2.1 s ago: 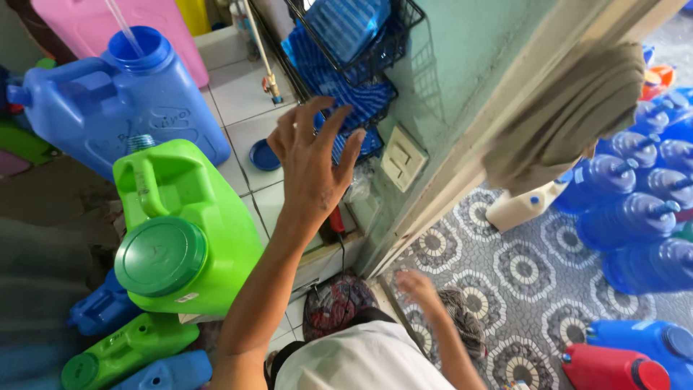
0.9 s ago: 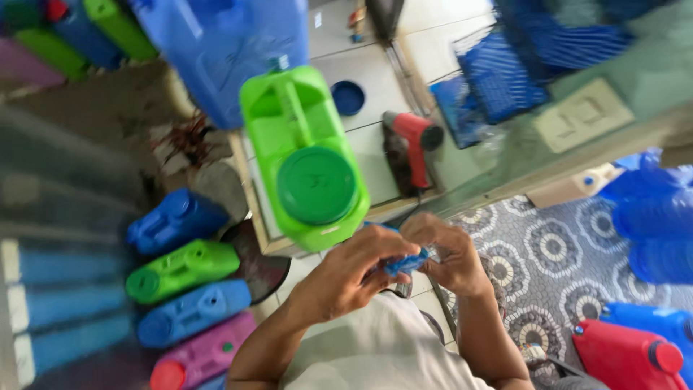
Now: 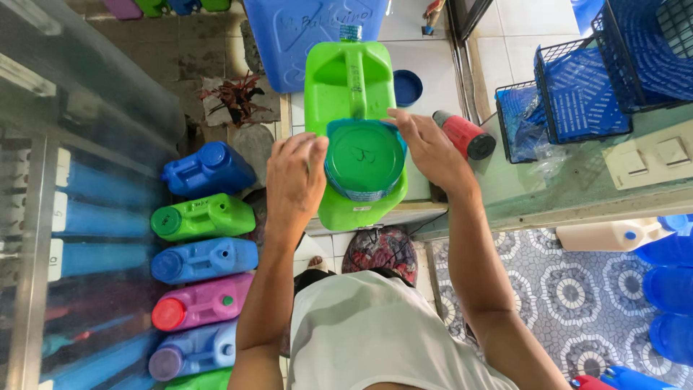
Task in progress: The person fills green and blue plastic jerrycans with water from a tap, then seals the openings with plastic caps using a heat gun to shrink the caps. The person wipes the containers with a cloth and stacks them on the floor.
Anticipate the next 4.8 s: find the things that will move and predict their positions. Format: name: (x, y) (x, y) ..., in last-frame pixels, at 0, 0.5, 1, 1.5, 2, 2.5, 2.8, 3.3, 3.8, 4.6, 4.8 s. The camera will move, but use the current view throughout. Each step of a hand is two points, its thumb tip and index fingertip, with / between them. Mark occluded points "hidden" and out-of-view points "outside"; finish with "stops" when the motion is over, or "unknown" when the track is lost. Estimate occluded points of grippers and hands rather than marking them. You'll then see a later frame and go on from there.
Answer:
small blue shrink seal: hidden hidden hidden hidden (496, 189) (435, 223) (408, 259) (369, 250) (371, 235) (364, 231) (363, 232)
red heat gun: (463, 135) (463, 135) (463, 135) (463, 135) (463, 135) (463, 135) (463, 135) (463, 135) (463, 135) (463, 137) (464, 173)
left hand: (330, 146)/(319, 137) (339, 208)/(322, 128) (329, 212)/(318, 121) (346, 214)/(311, 115) (401, 201)/(406, 141) (443, 230)/(450, 214) (410, 258)/(409, 251) (355, 247)/(359, 242) (364, 222)/(363, 222) stops
right hand: (401, 117)/(393, 112) (425, 150)/(414, 117) (558, 131)/(568, 101) (566, 123)/(575, 106) (498, 206)/(510, 189) (452, 257)/(461, 227) (423, 258)/(419, 249) (369, 236)/(366, 240) (371, 201)/(371, 203) (439, 141)/(441, 145) (442, 186)/(442, 190)

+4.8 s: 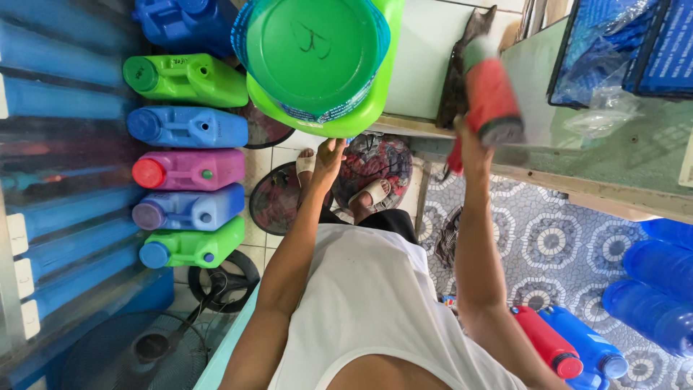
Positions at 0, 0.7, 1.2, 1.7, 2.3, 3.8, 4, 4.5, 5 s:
red heat gun: (487, 97) (413, 180) (411, 184) (423, 185) (413, 214) outside outside (470, 240) (474, 242)
left hand: (346, 127)/(352, 126) (345, 125)/(352, 128) (355, 136)/(355, 118) (361, 143)/(365, 119) (278, 92)/(278, 75) (301, 111)/outside (304, 108)/outside (246, 73)/outside (352, 84)/outside
right hand: (454, 108)/(453, 112) (402, 197)/(403, 196) (400, 203)/(401, 201) (409, 202)/(409, 203) (398, 228)/(404, 226) (473, 85)/(519, 106) (430, 93)/(494, 126) (429, 224)/(448, 216) (444, 250)/(461, 229)

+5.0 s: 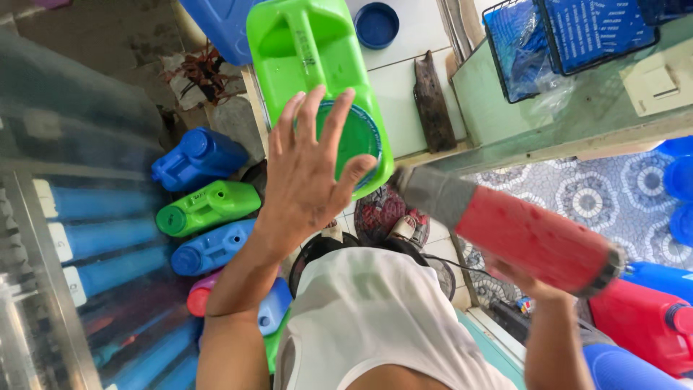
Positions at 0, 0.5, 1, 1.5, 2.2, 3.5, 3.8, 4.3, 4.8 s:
green jerrycan with dark green lid: (314, 87) (314, 87) (314, 87) (322, 127) (421, 286) (580, 176) (592, 85) outside outside
red heat gun: (514, 233) (451, 73) (453, 83) stops
left hand: (369, 158)/(345, 95) (376, 159)/(363, 109) (397, 154)/(369, 87) (297, 195)/(306, 192) (419, 231)/(416, 236) (582, 146)/(578, 159) (594, 149)/(590, 161) (584, 170)/(581, 179) (513, 220)/(509, 224)
right hand: (493, 251)/(498, 227) (433, 78)/(442, 76) (373, 33)/(363, 42) (294, 41)/(290, 66) (416, 303)/(409, 291) (585, 152)/(578, 158) (644, 28)/(639, 33) (661, 129)/(654, 135) (538, 297)/(531, 294)

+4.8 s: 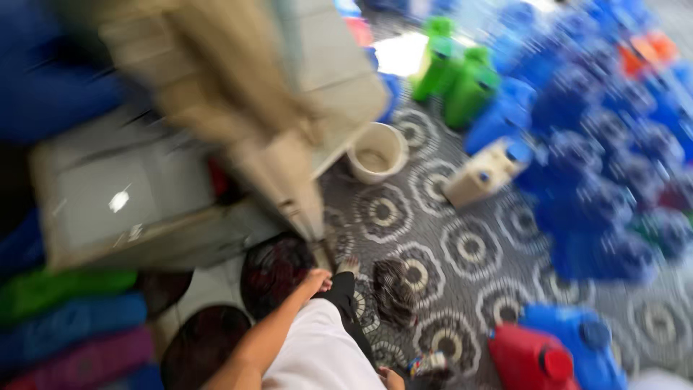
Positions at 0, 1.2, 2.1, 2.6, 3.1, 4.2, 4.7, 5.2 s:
open blue jerrycan: (14, 52) (14, 52) (16, 40) outside outside outside stops
small blue shrink seal: hidden hidden (203, 276) (149, 196) (149, 196) outside outside outside
left hand: (334, 267)/(337, 272) (36, 273)/(50, 274) outside outside outside outside outside outside
right hand: (372, 350)/(371, 347) (210, 101)/(197, 79) (197, 273)/(222, 261) (142, 202)/(161, 189) (149, 196)/(160, 188) (12, 89)/(18, 97) outside (7, 72)/outside

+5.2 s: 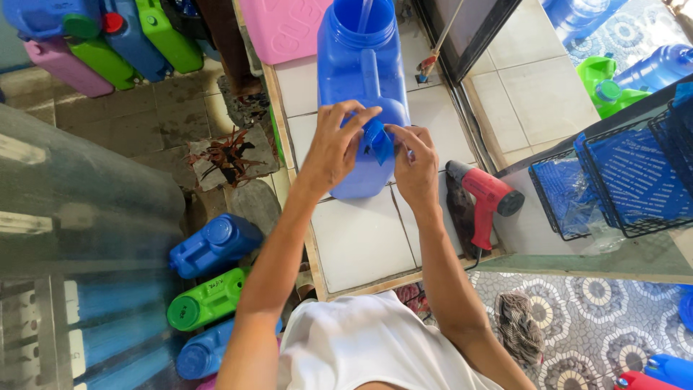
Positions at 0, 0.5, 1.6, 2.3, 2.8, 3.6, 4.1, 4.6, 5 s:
red heat gun: (485, 193) (485, 193) (485, 193) (485, 193) (480, 196) (496, 229) (472, 202) (484, 219) (487, 224)
small blue shrink seal: (377, 140) (379, 145) (377, 155) (366, 148) (354, 145) (367, 145) (370, 145) (380, 145) (381, 141)
left hand: (359, 132)/(376, 112) (364, 145)/(373, 125) (366, 163)/(383, 142) (354, 161)/(380, 140) (366, 154)/(366, 140) (377, 149)/(379, 134) (372, 153)/(378, 133) (389, 134)/(382, 125) (387, 149)/(388, 118)
right hand: (398, 142)/(389, 124) (383, 160)/(390, 147) (390, 159)/(389, 149) (381, 141)/(401, 127) (479, 233)/(494, 233) (472, 242)/(475, 237) (451, 223)/(453, 214) (460, 240)/(461, 233) (462, 244)/(465, 235)

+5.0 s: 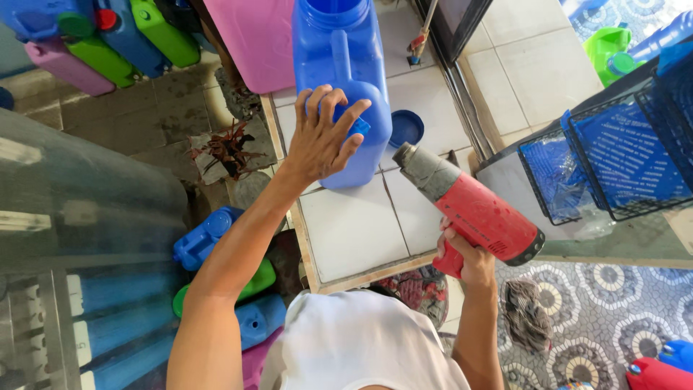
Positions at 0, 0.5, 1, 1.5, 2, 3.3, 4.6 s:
red heat gun: (472, 210) (466, 212) (470, 227) (467, 222) (463, 220) (491, 210) (459, 232)
left hand: (365, 135)/(364, 103) (368, 136)/(362, 91) (382, 99)/(381, 62) (338, 100)/(361, 70) (377, 108)/(378, 70) (357, 148)/(349, 102) (386, 103)/(397, 69)
right hand: (447, 231)/(450, 222) (439, 231)/(442, 226) (444, 244)/(449, 237) (440, 240)/(444, 232) (438, 240)/(443, 234) (461, 226)/(468, 217) (437, 248)/(445, 237)

